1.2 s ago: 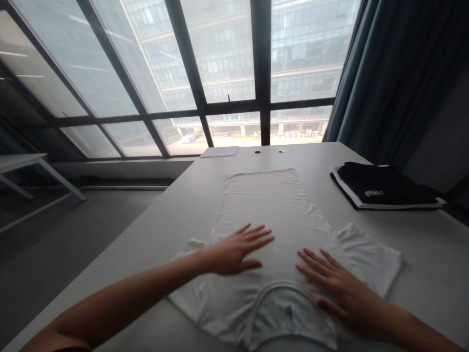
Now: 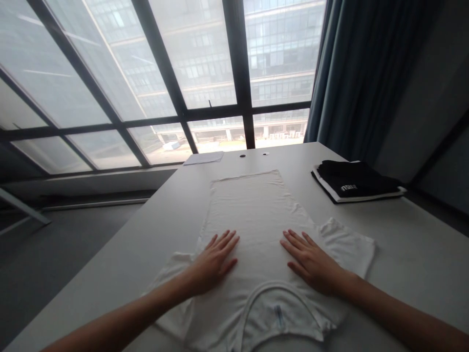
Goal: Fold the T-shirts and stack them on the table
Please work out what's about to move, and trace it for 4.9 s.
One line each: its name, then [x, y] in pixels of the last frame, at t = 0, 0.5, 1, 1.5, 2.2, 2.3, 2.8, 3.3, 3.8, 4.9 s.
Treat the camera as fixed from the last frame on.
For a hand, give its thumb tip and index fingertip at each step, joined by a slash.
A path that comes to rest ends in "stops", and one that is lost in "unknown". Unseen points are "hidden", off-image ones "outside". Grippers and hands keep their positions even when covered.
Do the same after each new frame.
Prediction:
left hand: [236, 259]/[241, 238] [242, 306]/[248, 268] [241, 303]/[244, 268] [248, 316]/[255, 275] outside/[268, 295] [256, 347]/[266, 288] [251, 306]/[259, 269] [267, 283]/[269, 252] [269, 284]/[273, 252] [270, 282]/[276, 254]
right hand: [291, 262]/[281, 242] [288, 261]/[277, 241] [290, 267]/[278, 245] [289, 272]/[276, 251] [288, 271]/[276, 250] [288, 271]/[276, 250] [287, 271]/[276, 250] [287, 271]/[275, 251] [288, 264]/[278, 242] [290, 263]/[281, 242]

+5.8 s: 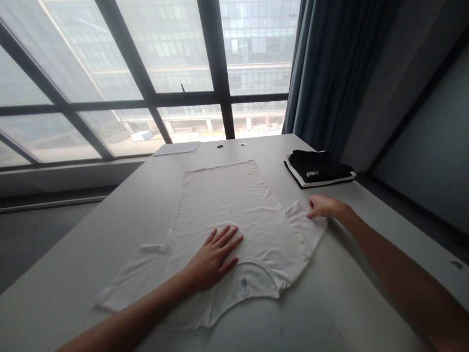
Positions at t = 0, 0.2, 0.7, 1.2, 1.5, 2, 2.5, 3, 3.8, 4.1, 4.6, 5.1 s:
right hand: [309, 218]/[313, 212] [310, 219]/[316, 215] [301, 213]/[306, 209] [318, 219]/[317, 217] [304, 210]/[312, 209] [275, 205]/[274, 207] [279, 204]/[276, 204] [279, 209]/[276, 206] [279, 208]/[276, 206] [280, 208]/[276, 206] [280, 207]/[276, 205] [284, 200]/[279, 201]

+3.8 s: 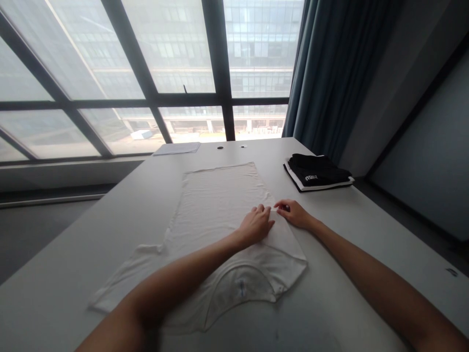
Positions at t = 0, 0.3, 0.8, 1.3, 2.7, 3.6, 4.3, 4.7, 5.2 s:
left hand: [273, 221]/[272, 212] [269, 216]/[268, 211] [265, 209]/[269, 202] [284, 242]/[285, 219] [267, 212]/[268, 204] [267, 213]/[276, 207] [294, 275]/[311, 252] [297, 294]/[317, 262] [297, 292]/[317, 263]
right hand: [277, 211]/[275, 209] [278, 211]/[274, 209] [278, 210]/[275, 208] [283, 203]/[278, 204] [278, 211]/[277, 207] [278, 210]/[276, 208] [280, 208]/[277, 207] [279, 208]/[277, 208] [271, 223]/[262, 211]

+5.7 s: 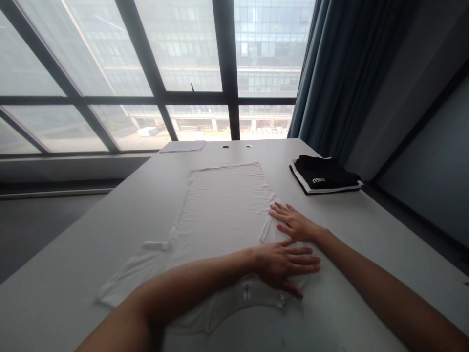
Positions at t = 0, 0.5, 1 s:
left hand: [303, 297]/[322, 268] [301, 301]/[325, 276] [184, 239]/[192, 224]

